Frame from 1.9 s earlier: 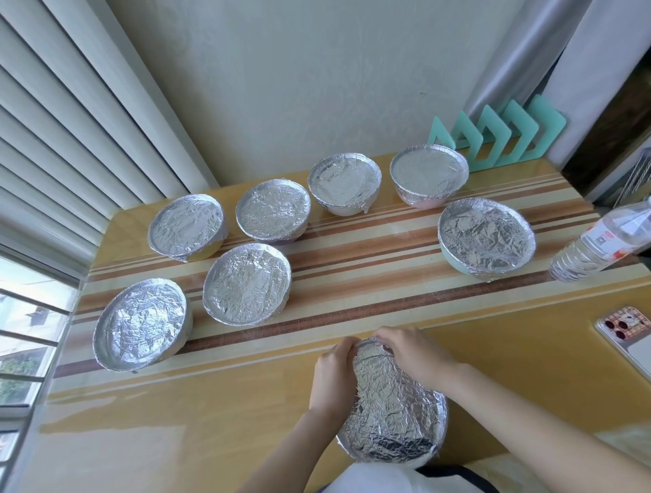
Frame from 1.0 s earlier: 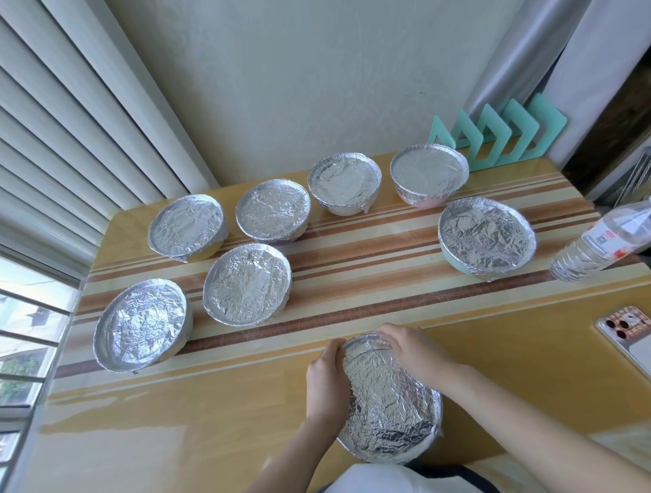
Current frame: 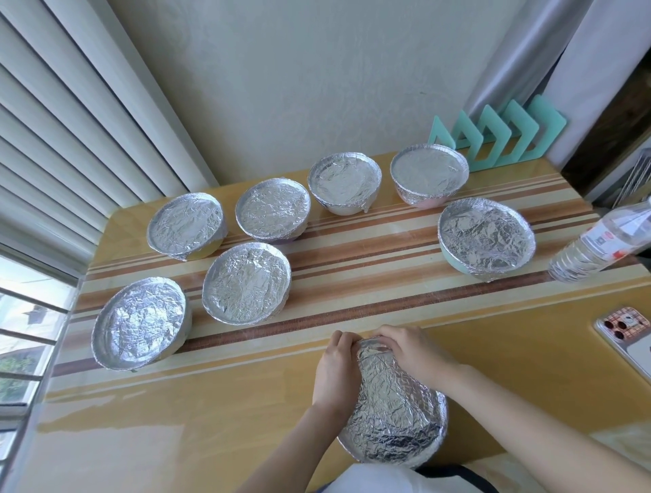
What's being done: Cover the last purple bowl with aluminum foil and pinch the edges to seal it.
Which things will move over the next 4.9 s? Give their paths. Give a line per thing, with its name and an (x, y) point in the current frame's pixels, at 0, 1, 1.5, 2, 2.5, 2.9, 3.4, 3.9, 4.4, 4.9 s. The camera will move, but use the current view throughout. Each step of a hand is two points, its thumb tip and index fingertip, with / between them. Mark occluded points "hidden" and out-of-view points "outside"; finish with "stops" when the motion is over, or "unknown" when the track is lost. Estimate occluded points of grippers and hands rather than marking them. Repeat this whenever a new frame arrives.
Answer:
left hand: (354, 339)/(359, 337) (334, 348)/(345, 346) (345, 344)/(354, 342) (345, 347)/(355, 344) (332, 355)/(345, 354) (345, 347)/(355, 347) (351, 349)/(363, 346) (347, 349)/(358, 350) (355, 347)/(359, 349) (361, 342)/(366, 348)
right hand: (377, 338)/(368, 336) (378, 333)/(368, 328) (374, 338)/(366, 345) (365, 337)/(364, 344) (366, 336)/(360, 339) (364, 335)/(371, 347) (371, 329)/(359, 337) (367, 342)/(356, 339) (368, 336)/(363, 340) (373, 337)/(375, 349)

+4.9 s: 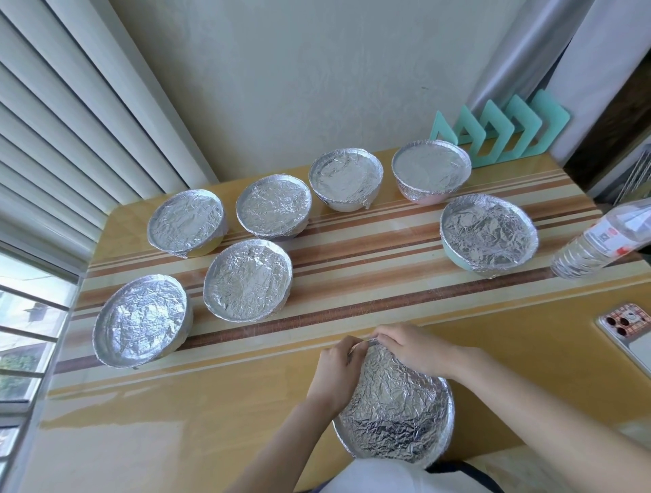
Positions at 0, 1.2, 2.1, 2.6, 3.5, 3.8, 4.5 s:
purple bowl with aluminum foil cover: (394, 403) (392, 393) (395, 399) (397, 401) (397, 399) (395, 395) (388, 384)
left hand: (363, 339)/(367, 346) (347, 343)/(358, 340) (351, 349)/(366, 347) (354, 347)/(365, 351) (349, 348)/(354, 364) (345, 347)/(352, 363) (348, 329)/(358, 330)
right hand: (375, 334)/(376, 346) (388, 327)/(371, 315) (388, 335)/(364, 330) (387, 340)/(366, 335) (383, 332)/(375, 333) (383, 328)/(374, 328) (374, 323)/(366, 319)

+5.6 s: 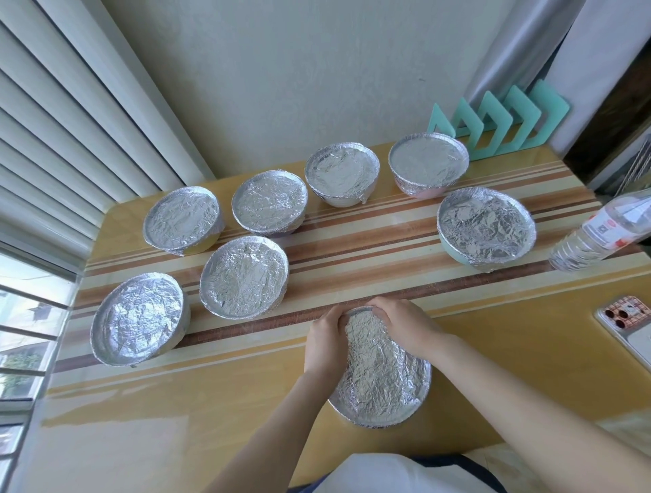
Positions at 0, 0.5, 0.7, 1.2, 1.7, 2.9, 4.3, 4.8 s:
purple bowl with aluminum foil cover: (379, 367) (379, 367) (385, 383) (387, 390) (388, 392) (374, 367) (372, 371) (377, 378)
left hand: (340, 316)/(350, 317) (340, 317)/(349, 317) (345, 327)/(354, 322) (349, 331)/(356, 333) (350, 333)/(356, 333) (335, 315)/(342, 322) (336, 318)/(342, 317) (346, 318)/(346, 311)
right hand: (373, 308)/(365, 305) (378, 308)/(371, 304) (379, 320)/(373, 318) (375, 327)/(365, 326) (378, 327)/(373, 332) (362, 305)/(358, 309) (370, 311)/(352, 308) (373, 317)/(352, 309)

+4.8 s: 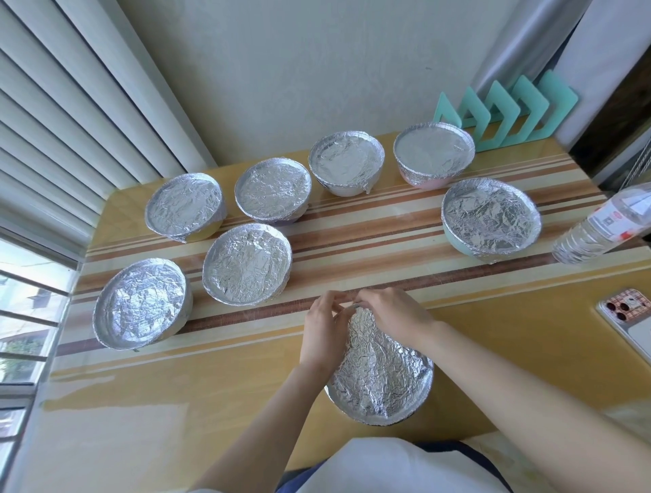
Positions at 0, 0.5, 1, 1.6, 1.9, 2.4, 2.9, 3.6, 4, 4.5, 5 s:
left hand: (349, 306)/(349, 299) (350, 310)/(352, 308) (344, 312)/(348, 312) (334, 316)/(339, 319) (341, 315)/(342, 314) (346, 312)/(351, 316) (349, 312)/(347, 308) (355, 318)/(347, 316) (351, 320)/(346, 320) (350, 314)/(352, 318) (350, 316)/(356, 320)
right hand: (376, 306)/(355, 298) (374, 305)/(357, 300) (367, 305)/(358, 304) (369, 305)/(360, 301) (369, 307)/(366, 314) (360, 296)/(363, 308) (359, 305)/(352, 308) (370, 312)/(362, 315) (367, 311)/(363, 318) (366, 309)/(358, 312) (366, 306)/(366, 320)

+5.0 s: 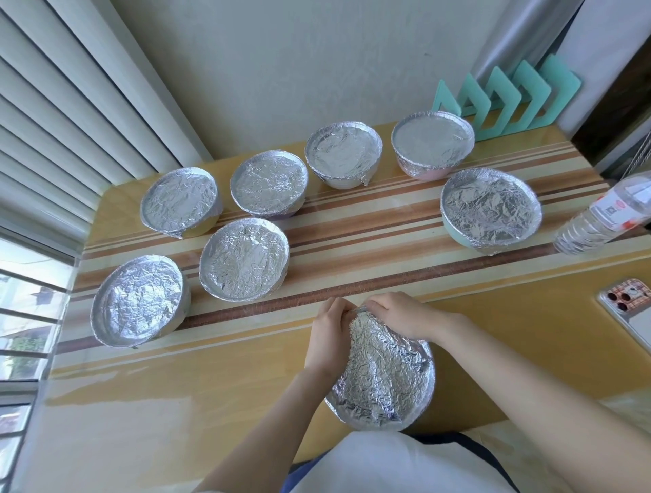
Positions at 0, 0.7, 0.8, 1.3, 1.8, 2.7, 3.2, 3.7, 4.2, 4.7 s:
purple bowl with aluminum foil cover: (379, 370) (377, 369) (376, 368) (381, 369) (380, 370) (379, 362) (383, 367) (377, 360) (377, 352) (380, 350)
left hand: (349, 310)/(354, 315) (344, 311)/(347, 319) (343, 311)/(347, 319) (347, 312)/(353, 316) (347, 311)/(351, 316) (338, 312)/(344, 311) (346, 312)/(350, 322) (336, 309)/(340, 322) (328, 308)/(335, 323) (329, 311)/(337, 307)
right hand: (364, 301)/(365, 314) (374, 306)/(374, 323) (374, 306)/(363, 315) (366, 301)/(359, 305) (368, 304)/(366, 314) (382, 304)/(373, 303) (374, 303)/(365, 305) (376, 298)/(367, 289) (383, 293)/(374, 297) (388, 293)/(377, 289)

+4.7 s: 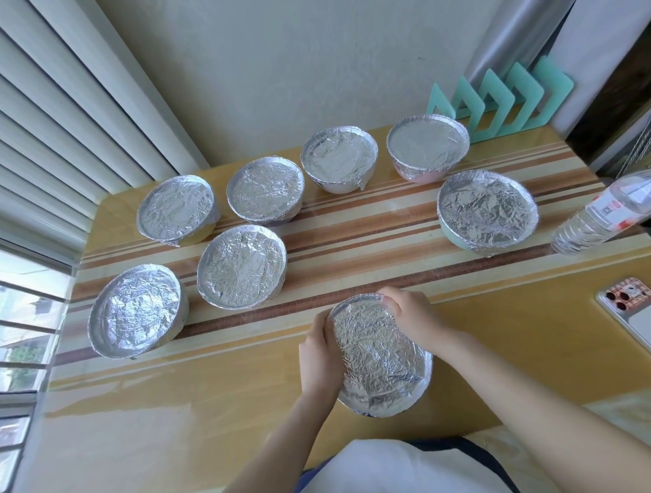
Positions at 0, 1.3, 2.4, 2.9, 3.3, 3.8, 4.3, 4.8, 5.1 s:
purple bowl with aluminum foil cover: (379, 356) (379, 373) (369, 359) (365, 355) (365, 359) (365, 360) (366, 362) (373, 367) (375, 367)
left hand: (328, 318)/(335, 313) (344, 313)/(348, 313) (321, 313)/(330, 311) (314, 314)/(323, 315) (312, 324)/(315, 327) (323, 313)/(336, 309) (322, 317)/(337, 307) (330, 316)/(334, 317) (327, 318)/(334, 315)
right hand: (386, 298)/(376, 293) (360, 302)/(350, 303) (379, 300)/(367, 294) (384, 301)/(375, 293) (376, 304)/(366, 296) (378, 309)/(369, 298) (375, 304)/(365, 298) (373, 308)/(361, 299) (374, 307)/(356, 300)

